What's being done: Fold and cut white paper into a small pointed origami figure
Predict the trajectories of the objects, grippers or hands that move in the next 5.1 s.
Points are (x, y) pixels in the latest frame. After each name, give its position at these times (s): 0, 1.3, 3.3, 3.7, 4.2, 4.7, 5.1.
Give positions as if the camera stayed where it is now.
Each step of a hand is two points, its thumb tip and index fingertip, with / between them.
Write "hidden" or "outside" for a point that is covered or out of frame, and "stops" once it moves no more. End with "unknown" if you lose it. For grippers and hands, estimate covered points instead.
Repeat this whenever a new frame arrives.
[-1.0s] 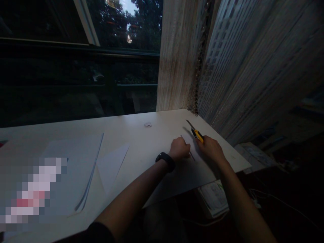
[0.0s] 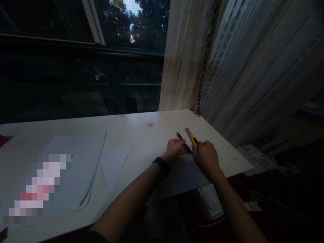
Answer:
white folded paper: (115, 162) (134, 155) (133, 143) (135, 143) (135, 142) (130, 135) (138, 140)
yellow utility knife: (194, 140) (199, 151) stops
black pen: (185, 144) (193, 149) stops
left hand: (186, 140)/(184, 142) (133, 173)/(126, 160) unknown
right hand: (194, 146)/(199, 147) (144, 152)/(143, 143) (148, 143)/(148, 136) (148, 146)/(148, 138) (152, 144)/(152, 138) (145, 130)/(146, 125) (144, 130)/(142, 129)

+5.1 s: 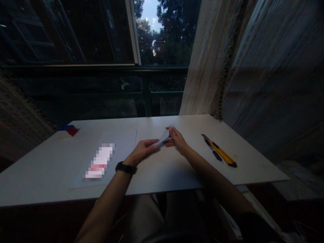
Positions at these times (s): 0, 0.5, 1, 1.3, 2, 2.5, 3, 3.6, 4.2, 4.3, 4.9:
white folded paper: (164, 138) (161, 137) (159, 138) (159, 138) (161, 143) (161, 144) (162, 146) (162, 139) (158, 146) (160, 148) (159, 153)
left hand: (158, 147)/(160, 141) (154, 144)/(154, 137) (150, 137)/(153, 136) (150, 136)/(153, 137) (155, 144)/(158, 142) (154, 145)/(157, 139) (155, 148)/(158, 141) (146, 134)/(148, 135) (152, 138)/(149, 139) (154, 139)/(151, 141) (157, 142)/(156, 141)
right hand: (169, 129)/(166, 129) (168, 133)/(170, 124) (167, 135)/(168, 128) (167, 138)/(166, 133) (167, 145)/(163, 139) (168, 146)/(162, 140) (168, 148)/(162, 140) (167, 140)/(163, 134) (163, 144)/(160, 132) (160, 143)/(159, 132) (161, 141)/(165, 142)

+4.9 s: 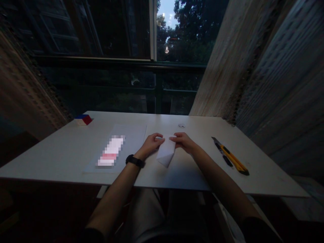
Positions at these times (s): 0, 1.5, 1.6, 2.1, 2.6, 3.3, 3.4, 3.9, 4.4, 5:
left hand: (166, 140)/(164, 138) (157, 132)/(155, 129) (157, 131)/(154, 129) (165, 137)/(163, 134) stops
right hand: (170, 139)/(173, 140) (167, 137)/(164, 140) (166, 138)/(165, 141) (166, 141)/(164, 139) stops

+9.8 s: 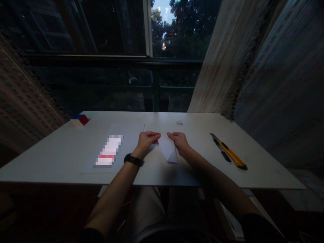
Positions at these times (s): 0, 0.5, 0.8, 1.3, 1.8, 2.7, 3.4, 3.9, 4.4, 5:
white folded paper: (168, 146) (167, 146) (165, 145) (167, 146) (165, 144) (166, 141) (164, 139) (166, 136) stops
left hand: (162, 136)/(160, 135) (162, 135)/(160, 135) (159, 133)/(157, 133) (162, 135)/(160, 135) (158, 132)/(156, 132) (159, 133)/(159, 136) (158, 131)/(159, 130) (162, 135)/(163, 128) stops

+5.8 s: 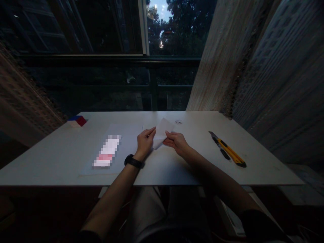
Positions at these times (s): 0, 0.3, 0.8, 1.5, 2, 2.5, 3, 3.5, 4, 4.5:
right hand: (165, 132)/(165, 135) (165, 133)/(165, 136) (164, 135)/(165, 138) (163, 136)/(163, 140) (162, 137)/(163, 140) (161, 137)/(163, 140) (161, 137)/(162, 140) (160, 139)/(162, 141) (160, 140)/(160, 143) (158, 141)/(160, 145)

